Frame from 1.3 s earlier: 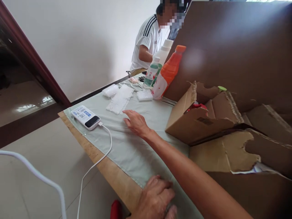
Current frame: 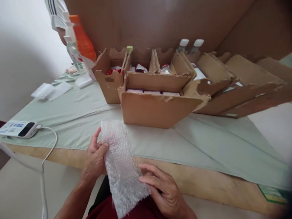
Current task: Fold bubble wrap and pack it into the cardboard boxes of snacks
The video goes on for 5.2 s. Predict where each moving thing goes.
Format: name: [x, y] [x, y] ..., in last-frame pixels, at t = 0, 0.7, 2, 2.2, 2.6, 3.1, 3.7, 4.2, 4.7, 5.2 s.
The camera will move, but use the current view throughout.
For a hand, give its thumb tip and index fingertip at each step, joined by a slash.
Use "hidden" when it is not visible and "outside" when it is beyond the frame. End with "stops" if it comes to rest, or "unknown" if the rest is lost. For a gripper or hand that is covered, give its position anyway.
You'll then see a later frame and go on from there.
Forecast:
long bubble wrap strip: [122, 167] [139, 171] [143, 150] [142, 154] [147, 158] [145, 155] [143, 168] [179, 170] [160, 157] [146, 147]
left hand: [111, 142]/[101, 128] [137, 149]/[132, 130] [129, 166]/[129, 152] [132, 181]/[136, 167] [133, 165]/[138, 157] [137, 159]/[140, 151] [141, 167]/[134, 143] [153, 125]/[161, 100] [139, 120]/[147, 115] [155, 160]/[145, 135]
right hand: [150, 182]/[139, 182] [159, 212]/[150, 213] [146, 181]/[138, 173] [151, 178]/[140, 175] [154, 180]/[150, 173] [156, 170]/[152, 162] [154, 177]/[149, 167] [175, 168]/[174, 171] unknown

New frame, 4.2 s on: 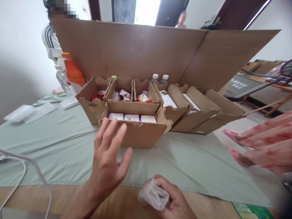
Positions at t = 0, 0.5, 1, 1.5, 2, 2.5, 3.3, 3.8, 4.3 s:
cardboard box of white and purple packs: [135, 127] [134, 127] [129, 131] stops
long bubble wrap strip: [153, 195] [138, 183] [123, 171] [124, 188] [136, 190] [131, 180] [143, 107] [132, 119] [128, 117]
left hand: [126, 149]/[129, 128] [114, 144]/[121, 139] [127, 187]/[121, 159] [108, 164]/[109, 151] [113, 183]/[116, 185] [103, 178]/[106, 158] [92, 107]/[97, 96] [108, 116]/[111, 115] [121, 110]/[107, 123]

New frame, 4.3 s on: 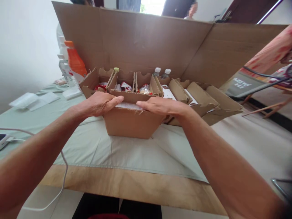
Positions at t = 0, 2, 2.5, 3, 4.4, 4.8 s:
cardboard box of white and purple packs: [131, 117] [121, 135] [49, 128] [62, 106] [76, 91] [76, 91]
long bubble wrap strip: [130, 106] [77, 77] stops
left hand: [123, 98]/[110, 110] [102, 140]/[94, 124] [30, 139]/[5, 132] unknown
right hand: [136, 101]/[150, 110] [155, 138]/[162, 117] [74, 114]/[82, 97] [71, 124]/[78, 111] [82, 157]/[78, 143] [106, 168]/[103, 159]

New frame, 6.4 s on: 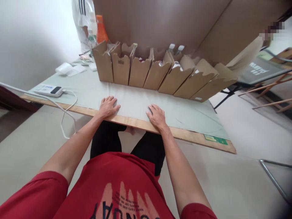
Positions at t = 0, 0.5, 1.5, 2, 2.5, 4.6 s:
left hand: [119, 105]/[117, 100] [119, 105]/[117, 101] [157, 104]/[157, 100] [155, 106]/[157, 103] [154, 106]/[155, 104] [153, 104]/[154, 104]
right hand: [148, 111]/[148, 106] [149, 112]/[149, 107] [230, 70]/[223, 71] [218, 85]/[214, 84] [218, 85]/[215, 85] unknown

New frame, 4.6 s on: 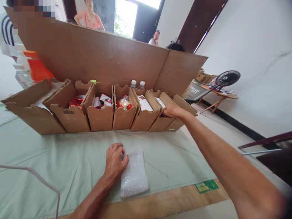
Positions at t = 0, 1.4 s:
left hand: [123, 155]/[125, 155] [121, 163]/[126, 153]

